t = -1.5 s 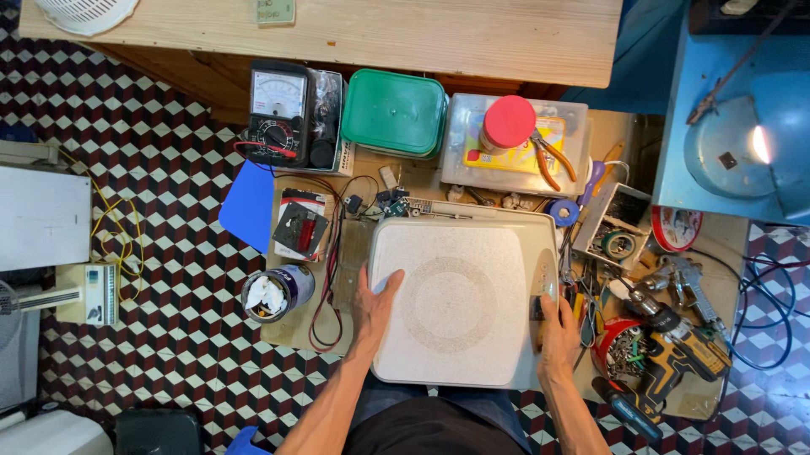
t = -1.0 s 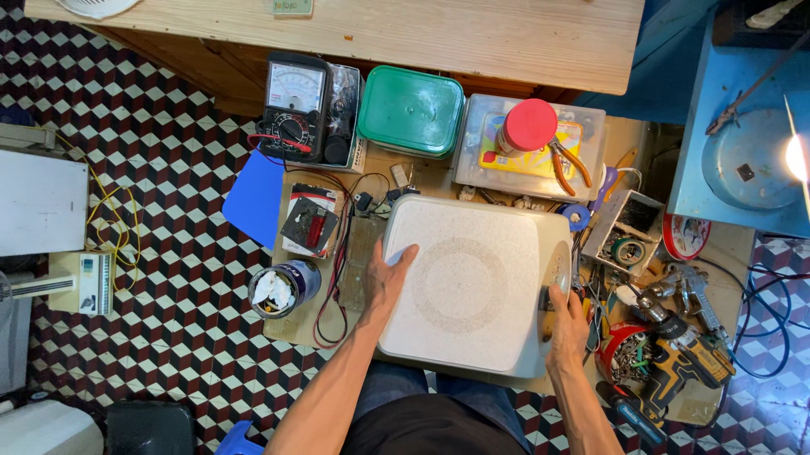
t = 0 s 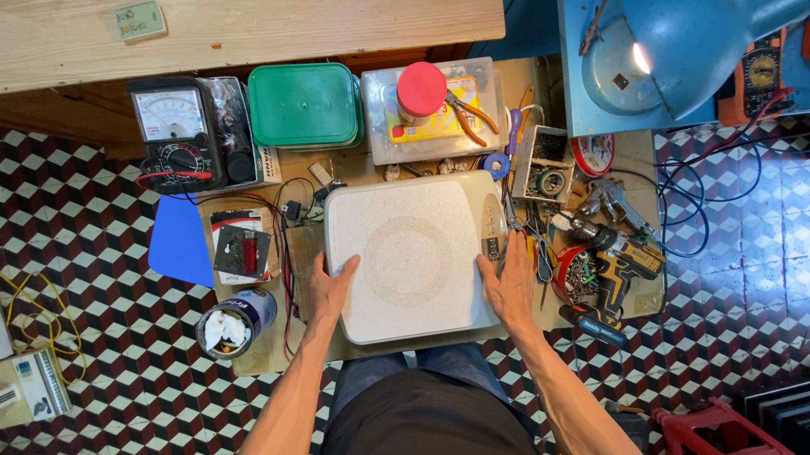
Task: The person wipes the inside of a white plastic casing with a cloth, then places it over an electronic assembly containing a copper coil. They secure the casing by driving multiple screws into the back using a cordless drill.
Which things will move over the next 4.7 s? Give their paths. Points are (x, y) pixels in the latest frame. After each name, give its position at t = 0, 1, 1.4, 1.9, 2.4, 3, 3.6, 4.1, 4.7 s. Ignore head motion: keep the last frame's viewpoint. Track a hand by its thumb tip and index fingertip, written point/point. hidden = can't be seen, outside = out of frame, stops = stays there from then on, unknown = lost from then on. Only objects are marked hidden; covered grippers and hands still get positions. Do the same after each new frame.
white induction cooker: (414, 258) (419, 255) (416, 253) (424, 249) (409, 262) (415, 259) (440, 302) (437, 315) (452, 375)
left hand: (356, 258)/(331, 250) (359, 333)/(355, 337) (361, 329)/(359, 336) (354, 319)/(349, 321) (337, 291)/(336, 289) (320, 268)/(332, 281) (349, 303)/(345, 299) (265, 321)/(312, 323) (306, 325)/(338, 305)
right hand: (481, 258)/(516, 231) (500, 319)/(493, 315) (498, 313)/(488, 315) (502, 303)/(499, 298) (480, 267)/(487, 262) (487, 260)/(495, 258) (531, 300)/(522, 301) (585, 313)/(552, 313) (622, 283)/(578, 265)

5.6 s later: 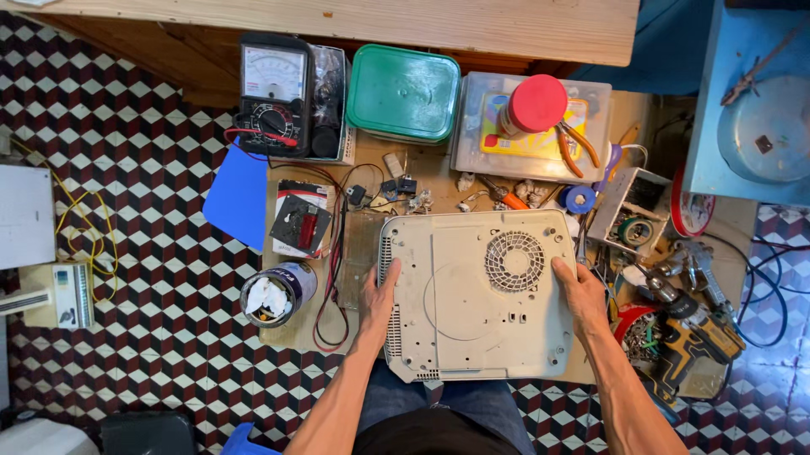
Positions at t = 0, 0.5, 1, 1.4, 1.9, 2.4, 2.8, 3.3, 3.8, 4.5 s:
white induction cooker: (476, 296) (474, 295) (468, 277) (465, 269) (472, 270) (474, 271) (478, 278) (477, 286) (474, 291) (466, 287)
left hand: (395, 265)/(393, 264) (398, 275)/(390, 282) (397, 241)/(385, 253) (401, 271)/(386, 261) (403, 294)/(385, 270) (374, 320)/(371, 309) (381, 280)/(374, 272) (392, 251)/(384, 250) (387, 256)/(379, 255) (411, 168)/(415, 160)
right hand: (556, 264)/(553, 268) (550, 273)/(549, 277) (550, 265)/(549, 268) (544, 299)/(568, 276) (493, 334)/(527, 306) (432, 329)/(442, 293) (428, 335)/(442, 290) (418, 339)/(438, 288) (419, 344)/(438, 290) (413, 339)/(437, 288)

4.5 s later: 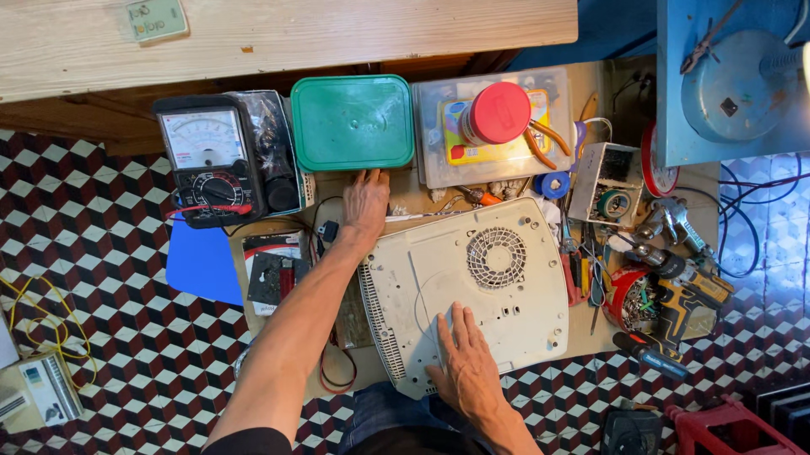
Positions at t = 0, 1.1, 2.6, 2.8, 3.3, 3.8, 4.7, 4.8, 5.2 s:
yellow and black cordless drill: (683, 291) (683, 291) (683, 291) (693, 278) (724, 330) (686, 375) (714, 418) (713, 418) (705, 435)
left hand: (380, 189)/(383, 179) (395, 185)/(390, 176) (496, 281)/(487, 271) (463, 300)/(460, 295) (441, 270)/(422, 270) (446, 282)/(441, 281) (567, 297)/(560, 285) (572, 298)/(563, 284) (572, 305)/(573, 301)
right hand: (430, 372)/(441, 313) (432, 373)/(442, 312) (719, 312)/(714, 314) (674, 300)/(687, 300) (683, 343)/(695, 336) (655, 387)/(644, 370) (679, 439)/(674, 419) (681, 438)/(678, 416) (697, 444)/(697, 406)

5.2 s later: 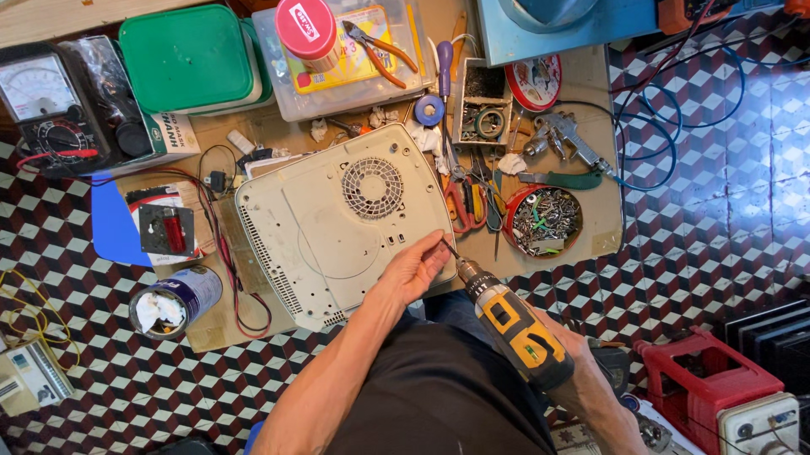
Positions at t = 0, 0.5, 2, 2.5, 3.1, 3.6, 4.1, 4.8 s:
yellow and black cordless drill: (516, 336) (502, 346) (487, 315) (485, 315) (497, 299) (487, 299) (489, 292) (486, 301)
small metal screw: (443, 239) (445, 256) (439, 251) (442, 253) (439, 250) (434, 248) (435, 257) (438, 275)
left hand: (434, 234)/(441, 232) (440, 257)/(451, 260) (441, 260)/(451, 260) (441, 261)/(451, 260) (376, 256)/(341, 211) (379, 260)/(343, 211) stops
right hand: (520, 349)/(519, 311) (505, 365)/(512, 319) (490, 339)/(490, 299) (487, 338)/(489, 302) (480, 323)/(489, 308) (472, 315)/(480, 302) (482, 311)/(494, 298) (490, 320)/(497, 302)

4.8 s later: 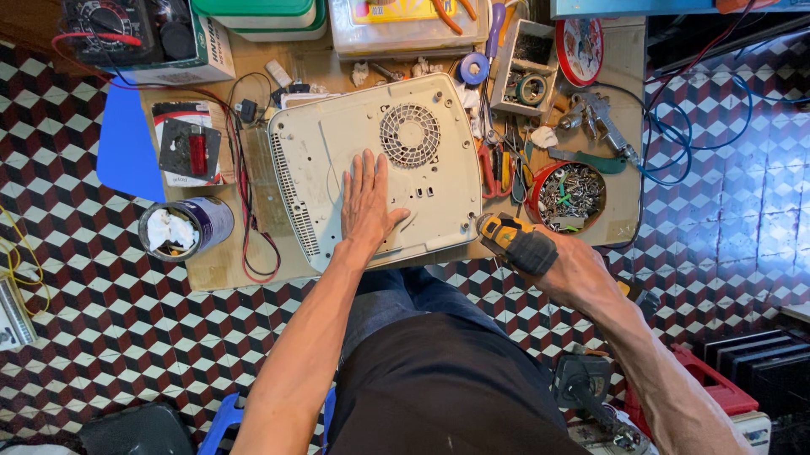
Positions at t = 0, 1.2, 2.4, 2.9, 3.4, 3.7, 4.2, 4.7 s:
yellow and black cordless drill: (519, 245) (538, 229) (410, 117) (401, 121) (345, 102) (347, 97) (331, 129) (327, 140)
small metal screw: hidden hidden hidden hidden (179, 35) (179, 42) (250, 83) (254, 106)
left hand: (406, 215)/(379, 155) (402, 215)/(372, 154) (329, 53)/(328, 50) (246, 52)/(253, 52) (143, 28)/(173, 30) (156, 30)/(181, 31) (238, 74)/(257, 82) (283, 129)/(293, 118)
right hand: (521, 263)/(528, 249) (548, 242)/(507, 201) (375, 125)/(386, 116) (357, 144)/(367, 129) (300, 138)/(306, 118) (305, 135)/(311, 116) (297, 157)/(314, 136) (309, 168)/(326, 160)

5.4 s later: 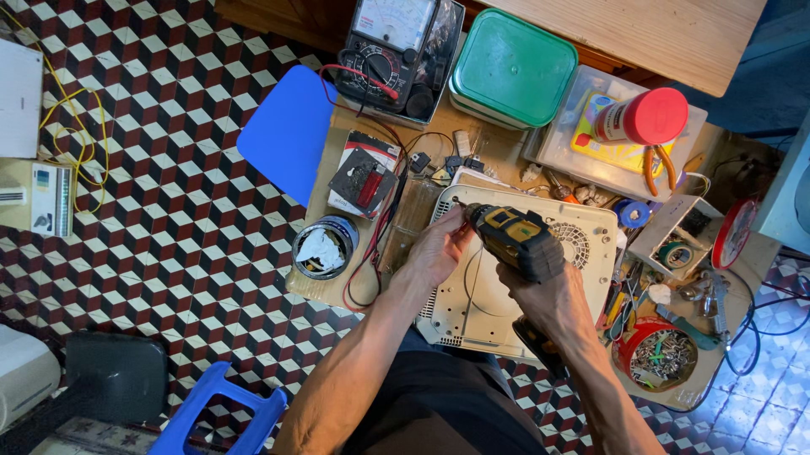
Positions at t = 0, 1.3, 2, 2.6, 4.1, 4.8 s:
yellow and black cordless drill: (521, 246) (498, 220) (494, 220) (496, 217) (501, 227) (615, 344)
left hand: (459, 214)/(464, 205) (450, 228)/(433, 213) (450, 227)/(433, 213) (451, 228)/(434, 213) (449, 229)/(433, 214) (510, 190)/(508, 180)
right hand: (501, 269)/(514, 258) (493, 248)/(511, 241) (494, 250)/(511, 236) (496, 249)/(511, 229) (511, 242)/(489, 190) (573, 345)/(585, 333)

